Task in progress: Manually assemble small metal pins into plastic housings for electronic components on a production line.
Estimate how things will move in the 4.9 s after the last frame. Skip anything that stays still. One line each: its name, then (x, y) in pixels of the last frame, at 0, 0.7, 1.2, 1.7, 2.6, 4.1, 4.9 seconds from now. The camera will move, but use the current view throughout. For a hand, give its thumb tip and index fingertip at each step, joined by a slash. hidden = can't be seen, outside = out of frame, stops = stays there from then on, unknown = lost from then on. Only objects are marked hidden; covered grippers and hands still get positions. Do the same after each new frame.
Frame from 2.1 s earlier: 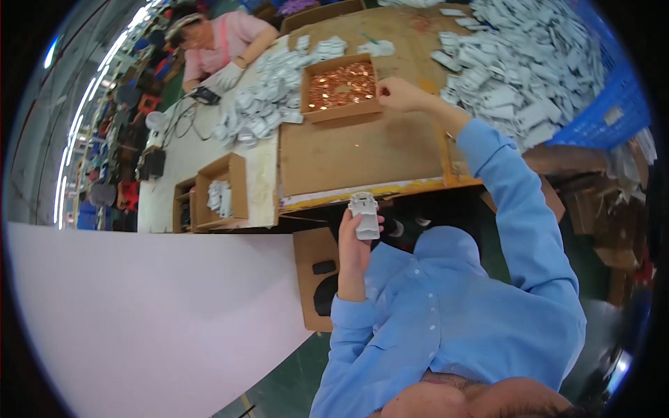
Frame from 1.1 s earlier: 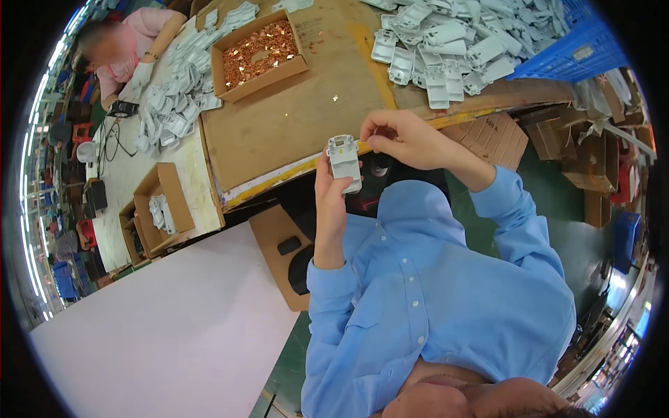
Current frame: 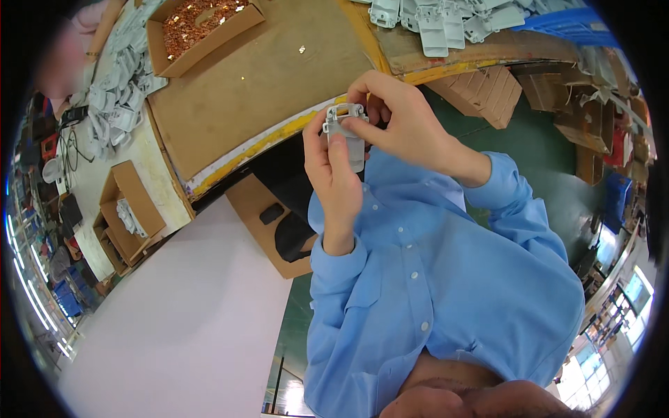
white plastic housing: (346, 136) (352, 130) (354, 133) (303, 134) (115, 84) hidden hidden
white plastic housing: (434, 38) (434, 38) (434, 38) (434, 38) (434, 38) (354, 150) (354, 145)
small copper pin: (302, 49) (302, 49) (302, 49) (302, 49) (317, 40) hidden (379, 139)
left hand: (338, 133)/(326, 104) (348, 126)/(344, 105) (354, 130)/(345, 107) (294, 153)/(285, 140) (123, 73)/(113, 88) (365, 167)/(356, 128) (371, 160)/(327, 117)
right hand: (352, 122)/(358, 102) (358, 119)/(369, 107) (363, 127)/(376, 112) (323, 102)/(324, 89) (332, 62)/(327, 54) (427, 103)/(424, 99) (388, 132)/(385, 129)

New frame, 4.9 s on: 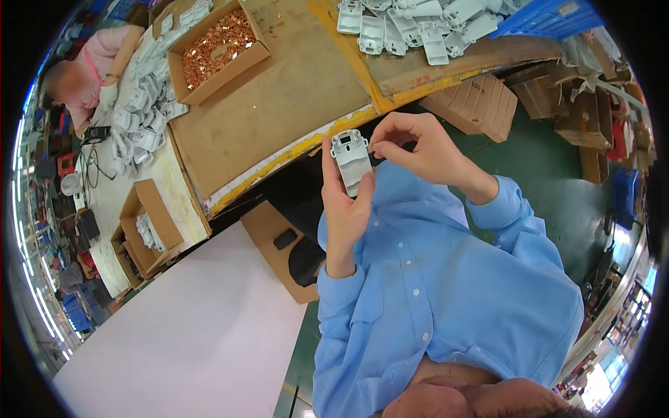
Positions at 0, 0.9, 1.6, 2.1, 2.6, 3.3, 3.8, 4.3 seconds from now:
white plastic housing: (352, 161) (366, 166) (366, 168) (373, 164) (372, 163) (133, 135) hidden hidden
left hand: (369, 175)/(329, 139) (370, 177)/(344, 142) (360, 163)/(361, 145) (369, 164)/(366, 144) (375, 162)/(372, 146) (130, 136)/(129, 142) (148, 134)/(142, 138) (276, 166)/(272, 155)
right hand: (380, 145)/(378, 144) (368, 153)/(370, 134) (369, 156)/(377, 146) (381, 159)/(388, 148) (381, 157)/(385, 146) (409, 91)/(413, 81) (439, 75)/(441, 69) (431, 75)/(434, 75)

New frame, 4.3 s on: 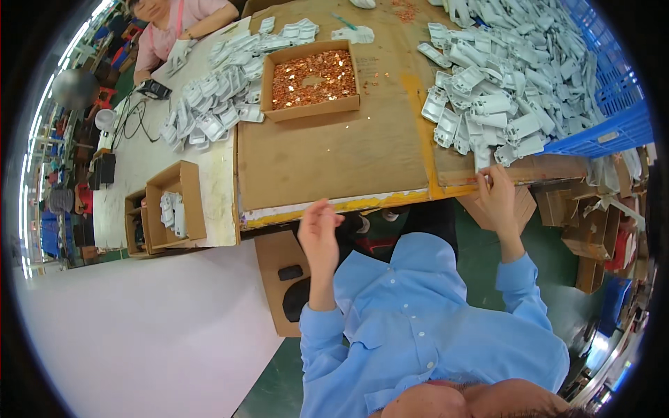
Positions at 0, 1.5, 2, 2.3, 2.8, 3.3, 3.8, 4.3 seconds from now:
white plastic housing: (482, 159) (331, 243) (337, 222) (379, 201) (410, 217) stops
left hand: (329, 211)/(328, 200) (333, 241)/(330, 222) (335, 222)/(330, 199) (375, 208)/(362, 171) (402, 223)/(400, 190) (397, 213)/(403, 196) (401, 209)/(404, 196) (407, 213)/(407, 200)
right hand: (479, 177)/(481, 177) (337, 74)/(336, 72) (356, 134)/(350, 131) (414, 185)/(414, 179) (413, 206)/(412, 201) (414, 210)/(422, 197) (415, 205)/(423, 200) (417, 213)/(425, 205)

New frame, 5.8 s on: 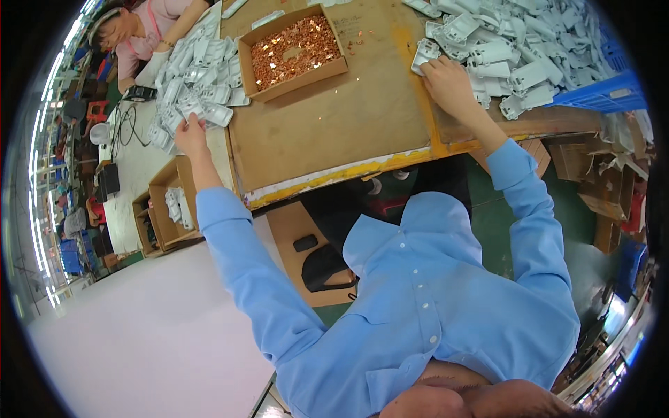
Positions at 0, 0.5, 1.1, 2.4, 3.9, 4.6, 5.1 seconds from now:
white plastic housing: (425, 56) (329, 126) (281, 206) (332, 173) (403, 189) (408, 187) (408, 186)
left hand: (194, 112)/(192, 115) (307, 129)/(314, 127) (275, 197)/(280, 191) (323, 172)/(323, 150) (399, 179)/(405, 169) (406, 184)/(410, 175) (407, 186)/(408, 173)
right hand: (429, 77)/(429, 74) (369, 147)/(359, 138) (312, 40)/(311, 37) (398, 116)/(397, 113) (408, 175)/(417, 167) (415, 185)/(422, 174) (415, 184)/(423, 172)

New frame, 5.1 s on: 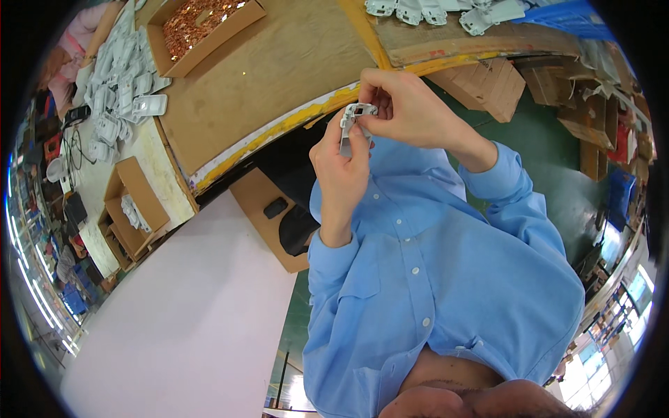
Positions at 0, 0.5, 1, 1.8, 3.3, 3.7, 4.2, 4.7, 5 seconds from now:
white plastic housing: (356, 125) (212, 99) (120, 103) hidden hidden hidden hidden hidden hidden
white plastic housing: (380, 6) (380, 6) (380, 6) (336, 17) (233, 87) (237, 83) (238, 93) (230, 120) (231, 125)
left hand: (358, 125)/(357, 110) (203, 115)/(204, 116) (126, 95)/(113, 107) (323, 124)/(306, 110) (258, 88)/(227, 87) (260, 87)/(232, 84) (242, 95)/(233, 88) (236, 121)/(231, 113) (241, 123)/(233, 115)
right hand: (365, 120)/(373, 105) (374, 72)/(365, 58) (458, 50)/(456, 41) (348, 29)/(344, 22) outside outside (221, 5)/outside (213, 16)/(215, 4) (206, 14)/(210, 3)

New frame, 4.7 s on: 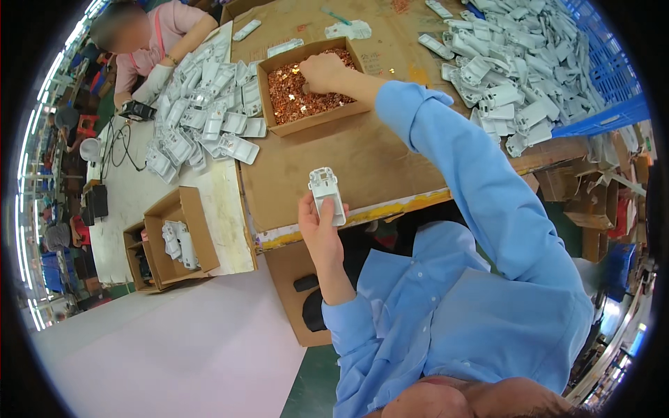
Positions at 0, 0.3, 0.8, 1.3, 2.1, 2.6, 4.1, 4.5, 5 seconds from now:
white plastic housing: (327, 195) (332, 201) (427, 197) (456, 193) (461, 209) (457, 222) (448, 234) (445, 235) (436, 214)
small copper pin: hidden hidden (445, 184) (467, 184) (462, 199) (458, 209) hidden hidden hidden
left hand: (327, 198)/(319, 188) (338, 202)/(325, 191) (438, 200)/(421, 174) (457, 196)/(443, 174) (464, 214)/(455, 190) (453, 218)/(451, 202) (447, 231)/(447, 216) (447, 232)/(448, 218) (432, 218)/(428, 207)
right hand: (312, 87)/(315, 76) (315, 85)/(319, 75) (452, 184)/(448, 179) (474, 189)/(470, 185) (467, 198)/(473, 188) (464, 216)/(467, 204) (458, 231)/(461, 219) (452, 230)/(459, 220) (447, 207)/(451, 198)

